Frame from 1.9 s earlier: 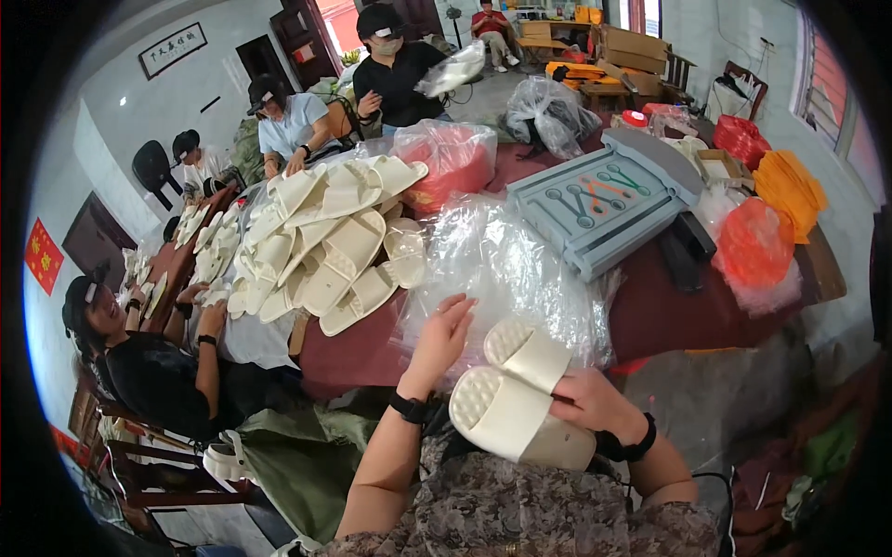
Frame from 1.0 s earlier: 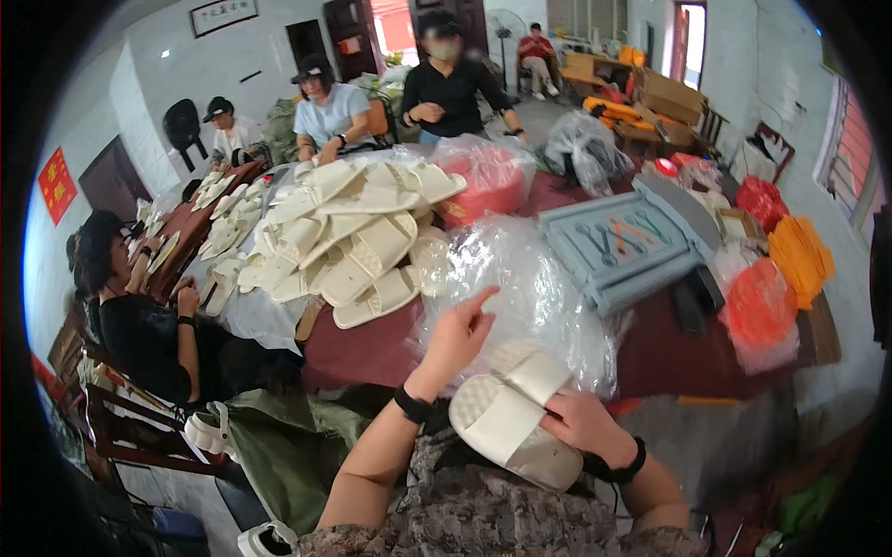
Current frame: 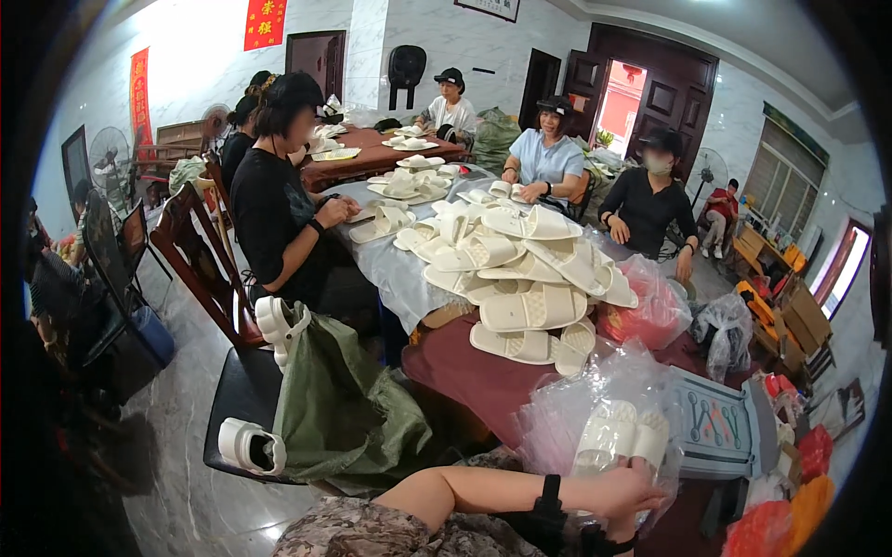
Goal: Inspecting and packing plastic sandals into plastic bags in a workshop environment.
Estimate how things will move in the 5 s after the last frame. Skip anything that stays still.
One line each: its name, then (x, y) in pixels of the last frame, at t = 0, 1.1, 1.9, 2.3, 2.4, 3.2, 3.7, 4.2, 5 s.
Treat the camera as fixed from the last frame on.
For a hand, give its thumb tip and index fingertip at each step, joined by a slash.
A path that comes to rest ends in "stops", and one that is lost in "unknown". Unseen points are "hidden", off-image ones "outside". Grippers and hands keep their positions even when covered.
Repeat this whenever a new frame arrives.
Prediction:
pair of cream sandals: (620, 443) (615, 431) (610, 418) (574, 414) (567, 406) hidden hidden hidden hidden
clear plastic bag: (620, 411) (616, 417) (615, 417) (574, 427) (566, 420) hidden hidden hidden hidden
left hand: (654, 492)/(659, 477) (564, 453)/(569, 416) (599, 460)/(591, 408) (553, 448)/(556, 409) (535, 435)/(535, 387) (379, 434)/(359, 393) (561, 484)/(594, 442) (548, 485)/(574, 443) (556, 491)/(582, 451)
right hand: (615, 482)/(621, 485) (621, 493)/(654, 471) (589, 486)/(598, 459) (627, 468)/(634, 452) (609, 477)/(619, 462) (590, 486)/(609, 469) (613, 481)/(625, 468) unknown

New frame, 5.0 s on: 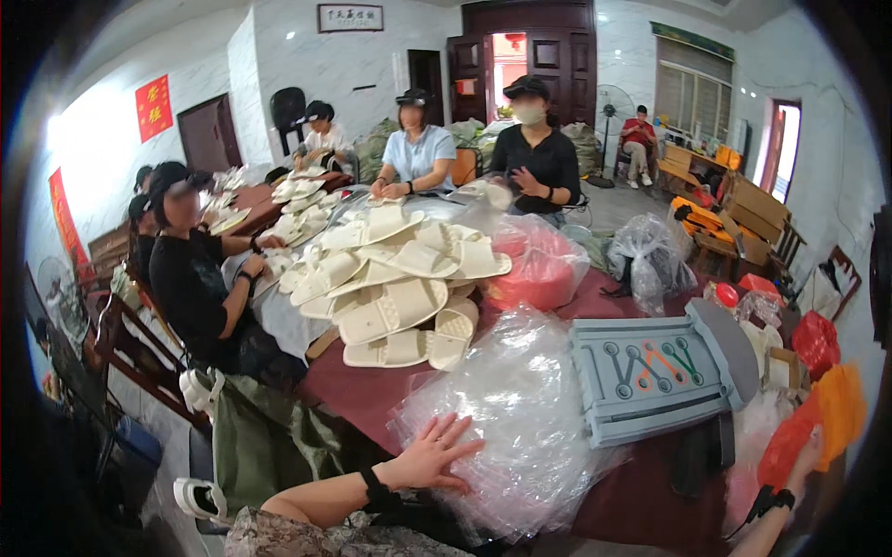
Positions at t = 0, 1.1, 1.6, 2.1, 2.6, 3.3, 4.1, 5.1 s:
small red-orange plastic bag: (790, 443) (285, 323) (271, 293) stops
pair of cream sandals: hidden hidden hidden hidden (358, 234) (358, 234) (389, 205) (352, 227)
left hand: (467, 488)/(481, 441) (506, 492)/(516, 445) (542, 477)/(540, 437) (490, 495)/(494, 449) (479, 486)/(491, 437) (405, 272)/(391, 252) (369, 199)/(378, 195) (297, 210)/(352, 175)
right hand: (812, 432)/(813, 424) (282, 284)/(277, 284) (274, 285)/(281, 279) (311, 414)/(305, 400) (535, 491)/(537, 476) (504, 466)/(517, 442) stops

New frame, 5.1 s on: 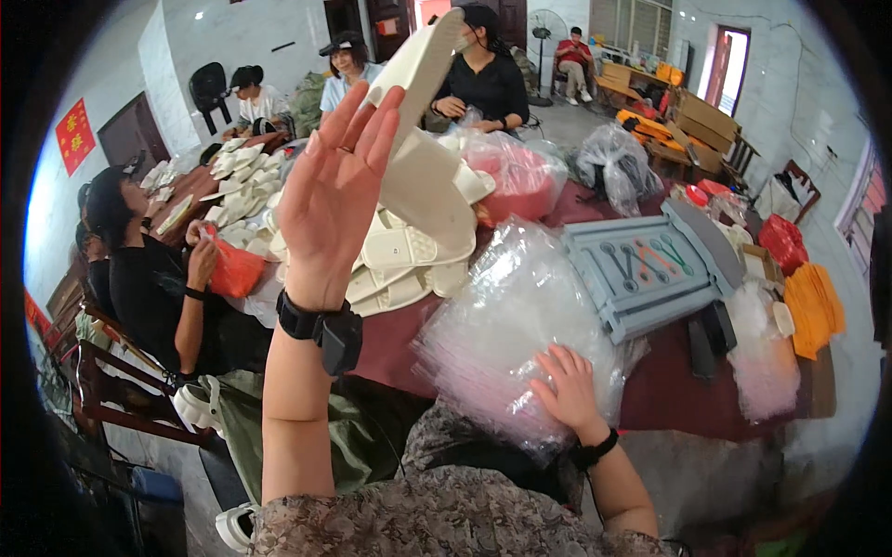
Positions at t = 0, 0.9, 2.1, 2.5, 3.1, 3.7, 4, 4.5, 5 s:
small red-orange plastic bag: (233, 267) (233, 267) (233, 267) (233, 267) (343, 302) (383, 308) (460, 288) (752, 311) (765, 341)
pair of cream sandals: (418, 132) (544, 332) (560, 328) (558, 332) (571, 334) stops
left hand: (315, 132)/(370, 89) (514, 353)/(505, 319) (558, 381)/(548, 337) (527, 387)/(512, 341) (523, 384)/(515, 346) (519, 390)/(516, 348) (509, 392)/(504, 357) (511, 387)/(504, 345) (511, 390)/(506, 345)
right hand: (538, 384)/(545, 356) (560, 367)/(563, 346) (597, 357)/(591, 345) (582, 352)/(618, 315) (341, 339)/(348, 260) (381, 323)/(387, 305) (499, 317)/(504, 295) (751, 324)/(756, 320) (765, 354)/(774, 352)

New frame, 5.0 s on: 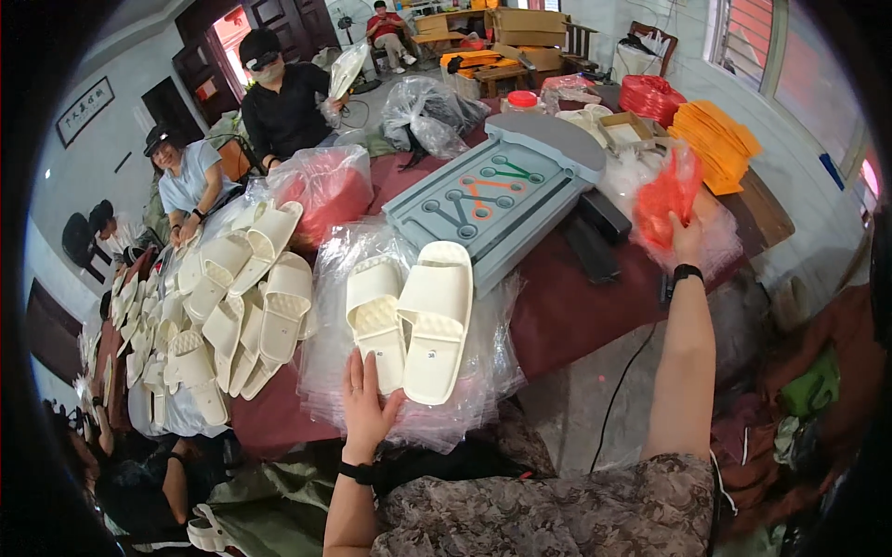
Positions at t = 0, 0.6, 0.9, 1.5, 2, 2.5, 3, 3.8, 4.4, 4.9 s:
pair of cream sandals: (411, 320) (411, 320) (413, 319) (380, 335) (386, 320) (472, 291) (448, 393) (445, 409) (419, 354) (388, 324)
clear plastic bag: hidden hidden hidden hidden hidden (333, 345) (333, 345) (348, 333) (339, 338) (353, 310)
left hand: (403, 391)/(371, 355) (408, 388)/(371, 353) (415, 390)/(379, 356) (413, 420)/(376, 384) (405, 415)/(372, 378) (410, 411)/(389, 374) (394, 397)/(382, 363) (372, 388)/(376, 373) (388, 389)/(386, 364) (398, 402)/(401, 379)
right hand: (674, 211)/(684, 205) (472, 331)/(475, 318) (399, 331)/(422, 318) (403, 326)/(398, 309) (376, 320)/(400, 311) (479, 287)/(477, 283) (476, 399)/(467, 385) (459, 416)/(466, 402) (427, 366)/(442, 361) (392, 335)/(407, 331)

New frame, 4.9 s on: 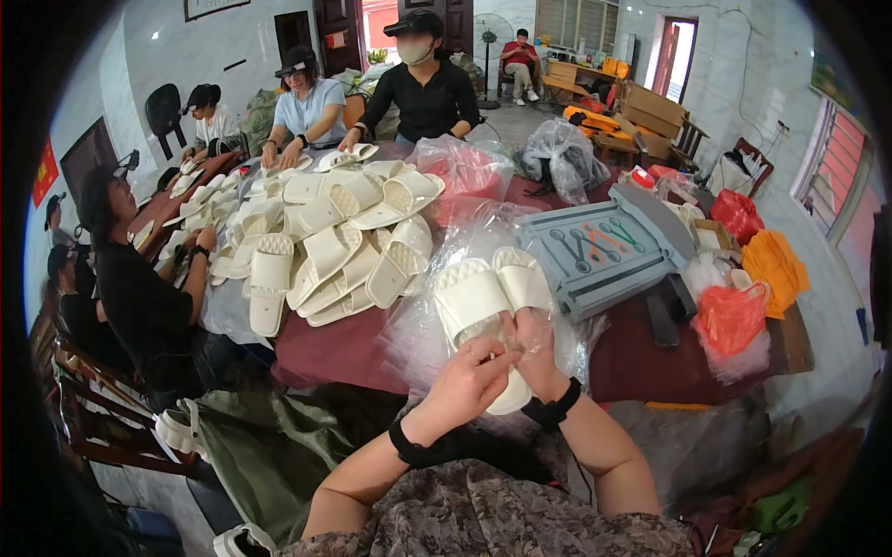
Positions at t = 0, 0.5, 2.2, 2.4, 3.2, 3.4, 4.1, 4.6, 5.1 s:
pair of cream sandals: (495, 313) (473, 286) (449, 311) (346, 326) (298, 465) stops
clear plastic bag: (491, 285) (473, 279) (453, 314) (349, 331) (298, 465) stops
pair of cream sandals: (270, 283) (270, 283) (270, 283) (270, 283) (270, 283) (270, 283) (280, 364) (251, 362) (241, 388)
left hand: (505, 374)/(523, 354) (492, 381)/(504, 351) (441, 365)/(440, 348) (311, 401)/(307, 375) (308, 393)/(310, 387) (333, 403)/(332, 406) (368, 422)/(365, 424) (350, 438)/(345, 439) (279, 428)/(282, 426)
right hand: (501, 322)/(511, 324) (480, 283)/(490, 298) (471, 375)/(463, 350) (492, 335)/(491, 311) (484, 377)/(488, 341) (488, 371)/(490, 335) (487, 370)/(487, 337) (479, 366)/(477, 338) (469, 367)/(472, 335)

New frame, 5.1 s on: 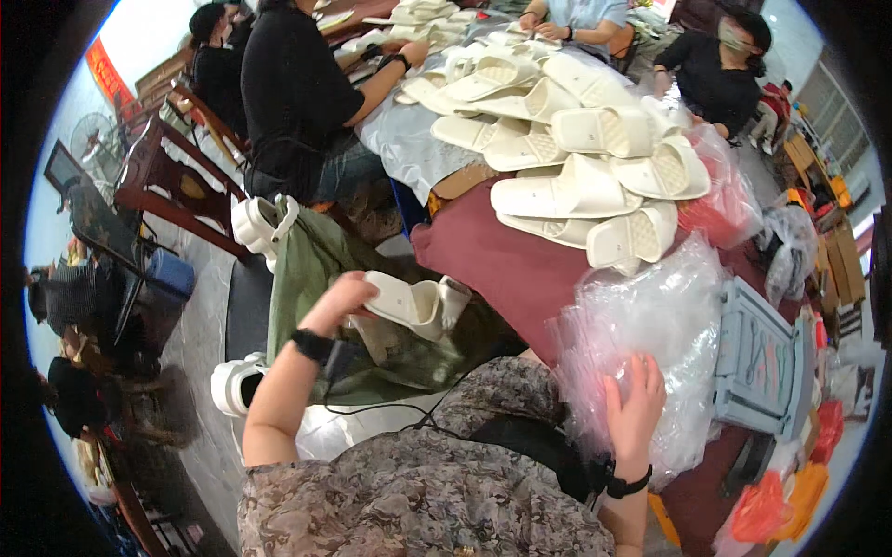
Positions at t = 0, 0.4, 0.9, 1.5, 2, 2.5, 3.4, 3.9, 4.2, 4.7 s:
pair of cream sandals: (415, 305) (362, 292) (717, 274) (724, 392) (677, 389) stops
green woven sack: (362, 320) (362, 320) (362, 320) (362, 320) (362, 320) (365, 322) (344, 309) (353, 315) (348, 315) (360, 311)
left hand: (378, 290)/(381, 287) (252, 233)/(269, 179) (655, 270)/(669, 245) (671, 433)/(680, 394) (426, 280)/(411, 273) (446, 359)/(427, 335) (381, 225)/(378, 217) (485, 356)/(492, 333) (474, 306)/(437, 295) (441, 381)/(441, 350)
right hand: (613, 383)/(639, 358) (612, 387)/(644, 361) (718, 458)/(741, 437) (718, 412)/(725, 374) (689, 425)/(704, 408) (689, 426)/(703, 408) (689, 430)/(703, 415) (686, 427)/(702, 410) stops

